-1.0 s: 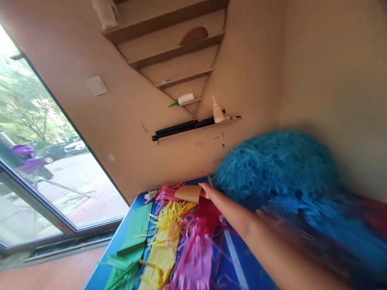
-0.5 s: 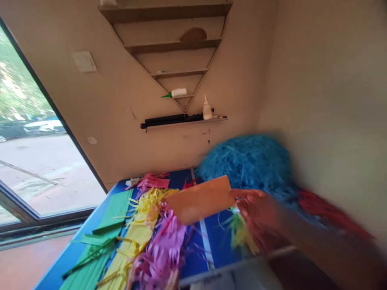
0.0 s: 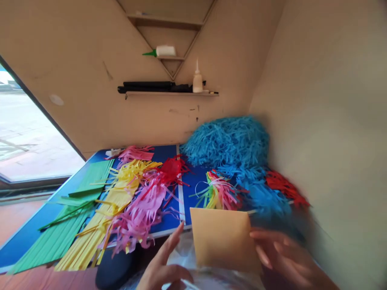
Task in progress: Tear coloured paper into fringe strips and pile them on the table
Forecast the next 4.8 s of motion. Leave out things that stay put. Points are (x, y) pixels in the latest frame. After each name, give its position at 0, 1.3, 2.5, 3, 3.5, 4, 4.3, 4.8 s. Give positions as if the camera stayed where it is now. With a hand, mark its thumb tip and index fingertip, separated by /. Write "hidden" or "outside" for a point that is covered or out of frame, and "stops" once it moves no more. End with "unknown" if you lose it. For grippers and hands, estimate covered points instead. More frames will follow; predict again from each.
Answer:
tan paper sheet: (224, 239) (208, 245) (204, 247) (204, 249) (204, 244) (186, 241) stops
white packaging bag with tassel picture: hidden (227, 257) (226, 257) (225, 257) (222, 251) (220, 245) (210, 235) (220, 234)
left hand: (186, 277)/(192, 280) (199, 249)/(203, 259) (200, 251)/(205, 264) (201, 252)/(206, 266) unknown
right hand: (278, 245)/(254, 237) (197, 229)/(194, 231) (197, 237)/(194, 231) (197, 238)/(194, 236) (198, 238)/(198, 239) (206, 199)/(209, 203) (209, 242)/(215, 246) (204, 241)/(206, 245)

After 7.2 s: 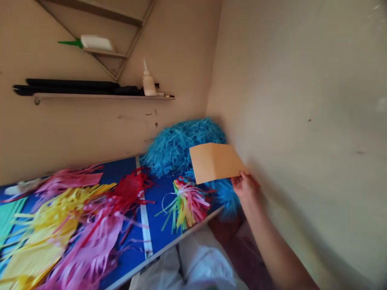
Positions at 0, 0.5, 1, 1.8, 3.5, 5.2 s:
tan paper sheet: (216, 162) (226, 174) stops
white packaging bag with tassel picture: hidden hidden (143, 245) (146, 227) (152, 208) (167, 212)
right hand: (238, 169)/(238, 170) (219, 219)/(212, 219) (179, 234)/(172, 216) (177, 235)/(164, 220) unknown

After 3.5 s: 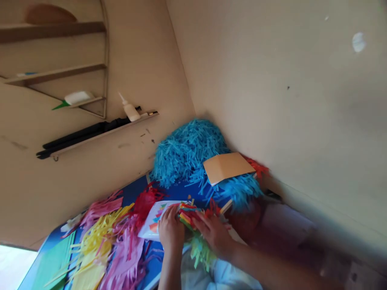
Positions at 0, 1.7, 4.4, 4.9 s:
white packaging bag with tassel picture: (162, 220) (175, 220) (175, 224) (177, 246)
left hand: (174, 216)/(177, 206) (194, 218)/(194, 210) (160, 251)/(160, 243) (167, 269)/(171, 250)

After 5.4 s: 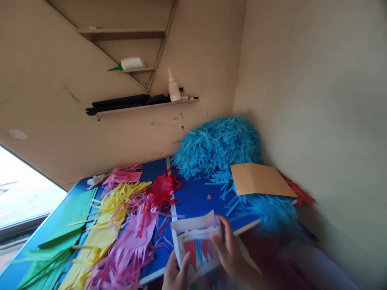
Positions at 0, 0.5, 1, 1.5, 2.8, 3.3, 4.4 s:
white packaging bag with tassel picture: (198, 250) (197, 254) (199, 253) (201, 256) (201, 288) outside (218, 278)
left hand: (186, 250)/(182, 241) (177, 241)/(175, 237) (176, 234)/(177, 229) (182, 237)/(183, 237) (189, 268)/(186, 250) (186, 272)/(182, 249) (203, 251)/(205, 229)
right hand: (213, 234)/(215, 216) (208, 232)/(207, 223) (207, 224)/(203, 218) (207, 219)/(203, 220) (193, 256)/(190, 256) (182, 267)/(187, 263) (211, 252)/(214, 248)

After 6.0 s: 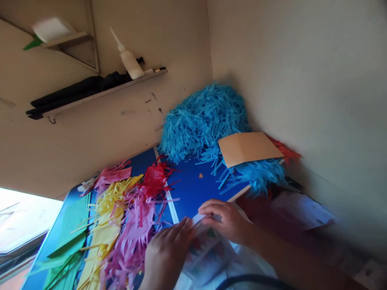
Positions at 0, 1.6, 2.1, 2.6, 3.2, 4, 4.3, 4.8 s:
tan paper sheet: (249, 148) (245, 156) (278, 224) (267, 224) (255, 243) (261, 199) (250, 152) (249, 160)
white packaging bag with tassel picture: (204, 251) (180, 252) (180, 252) (180, 252) (180, 252) (189, 228) (201, 234) (197, 258)
right hand: (203, 224)/(198, 219) (265, 159)/(265, 163) (371, 268)/(339, 258) (319, 199)/(307, 197) (249, 215)/(243, 217) (272, 156)/(276, 131) (267, 125)/(273, 104) (197, 235)/(202, 184)

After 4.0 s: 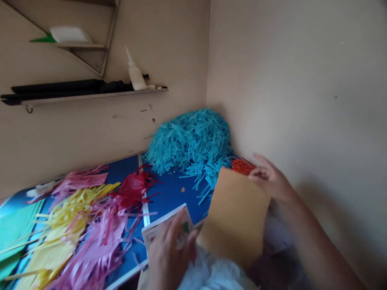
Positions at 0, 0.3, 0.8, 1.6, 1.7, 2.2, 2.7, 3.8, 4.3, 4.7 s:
tan paper sheet: (236, 217) (230, 172) (229, 179) stops
white packaging bag with tassel picture: (169, 234) (177, 248) (174, 262) (178, 266) (179, 265) (176, 254) (177, 246) (184, 244) (185, 242) (186, 242)
left hand: (189, 229)/(184, 212) (167, 223)/(167, 216) (157, 265)/(162, 247) outside/(165, 272) outside/(166, 267) (159, 288)/(169, 265) (159, 287)/(168, 266) (164, 288)/(174, 261) (168, 283)/(177, 260) (168, 284)/(179, 259)
right hand: (247, 177)/(251, 157) (245, 151)/(250, 135) (173, 249)/(185, 197) (179, 258)/(186, 200) (182, 261)/(189, 201) (175, 272)/(179, 269) (174, 267)/(185, 254) (178, 263)/(186, 257) (181, 255)/(182, 265) (184, 255)/(185, 264)

